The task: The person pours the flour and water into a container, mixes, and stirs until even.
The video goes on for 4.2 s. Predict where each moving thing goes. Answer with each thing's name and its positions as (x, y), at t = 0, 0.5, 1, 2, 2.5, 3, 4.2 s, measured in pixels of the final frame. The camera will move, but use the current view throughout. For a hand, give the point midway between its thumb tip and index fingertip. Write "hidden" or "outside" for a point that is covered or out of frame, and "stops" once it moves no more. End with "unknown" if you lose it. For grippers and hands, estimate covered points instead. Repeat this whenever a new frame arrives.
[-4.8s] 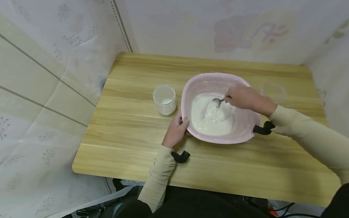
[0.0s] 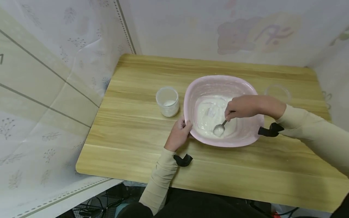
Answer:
metal spoon: (222, 125) (234, 100) (232, 103) (210, 128) (223, 113) (236, 98) hidden
right hand: (224, 123) (236, 102) (233, 106) (213, 125) unknown

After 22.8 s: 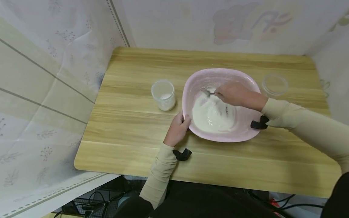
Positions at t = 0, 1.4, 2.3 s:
metal spoon: (209, 93) (203, 110) (242, 110)
right hand: (213, 98) (208, 108) (245, 108)

